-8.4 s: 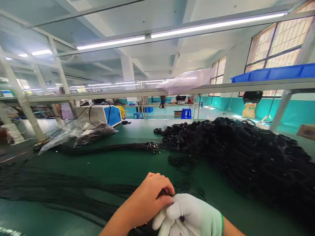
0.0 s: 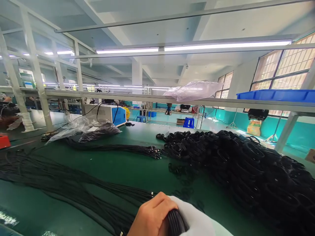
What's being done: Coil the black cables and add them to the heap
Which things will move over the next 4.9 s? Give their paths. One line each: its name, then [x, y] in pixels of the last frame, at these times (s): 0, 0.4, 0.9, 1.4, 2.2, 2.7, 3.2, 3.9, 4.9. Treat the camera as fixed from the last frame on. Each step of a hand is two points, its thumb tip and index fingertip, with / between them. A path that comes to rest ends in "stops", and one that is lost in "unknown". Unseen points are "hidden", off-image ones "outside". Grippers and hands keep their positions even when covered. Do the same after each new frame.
black cable: [176, 222] [178, 216] [176, 218] [178, 211] [174, 216] [203, 188] [198, 192] [198, 191] [190, 199]
left hand: [167, 216]/[178, 220] [164, 205]/[171, 205] [168, 209]/[172, 207] [169, 222]/[172, 217] [165, 209]/[168, 210] [160, 193]/[162, 196] [170, 193]/[171, 196] [173, 191]/[172, 194] [169, 224]/[179, 225]
right hand: [171, 224]/[159, 215] [173, 216]/[160, 221] [171, 220]/[162, 225] [172, 206]/[166, 210] [168, 229]/[159, 225] [194, 183]/[190, 180] [191, 187]/[188, 182] [187, 187]/[187, 181] [182, 210]/[178, 195]

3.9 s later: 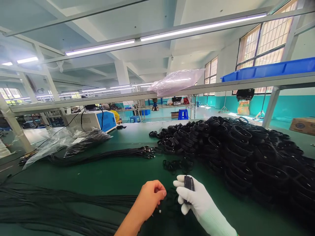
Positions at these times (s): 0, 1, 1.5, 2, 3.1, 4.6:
black cable: [189, 189] [180, 200] [171, 213] [185, 207] [171, 212] [166, 206]
left hand: [164, 194]/[164, 196] [159, 234]/[171, 233] outside/[174, 206] [164, 227]/outside [163, 198]/[173, 198] [156, 205]/[166, 198]
right hand: [176, 187]/[178, 179] [172, 216]/[168, 199] [160, 232]/[162, 206] [178, 233]/[174, 207] [172, 198]/[163, 211] [165, 232]/[160, 206]

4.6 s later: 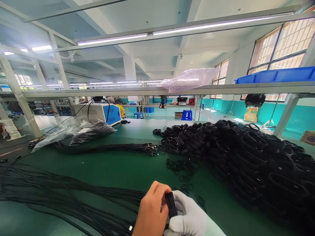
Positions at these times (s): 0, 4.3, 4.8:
black cable: hidden [95, 158] [118, 155]
left hand: [160, 204]/[170, 198] [92, 160]/[99, 156] [115, 157]/[118, 158]

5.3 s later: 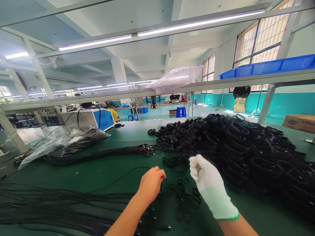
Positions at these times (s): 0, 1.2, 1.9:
black cable: [138, 168] [165, 183] [166, 194]
left hand: [157, 180]/[163, 180] [166, 181]/[169, 186] [167, 194]/[170, 200]
right hand: [196, 155]/[190, 160] [172, 182]/[163, 200] [175, 214]/[163, 228]

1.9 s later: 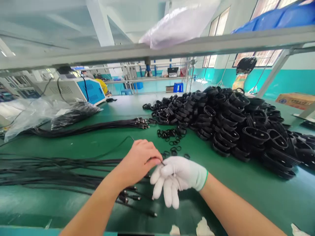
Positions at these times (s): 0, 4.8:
black cable: [157, 159] [159, 170]
left hand: [158, 159]/[161, 163] [155, 178]/[150, 185]
right hand: [165, 174]/[153, 184] [150, 172]/[145, 166]

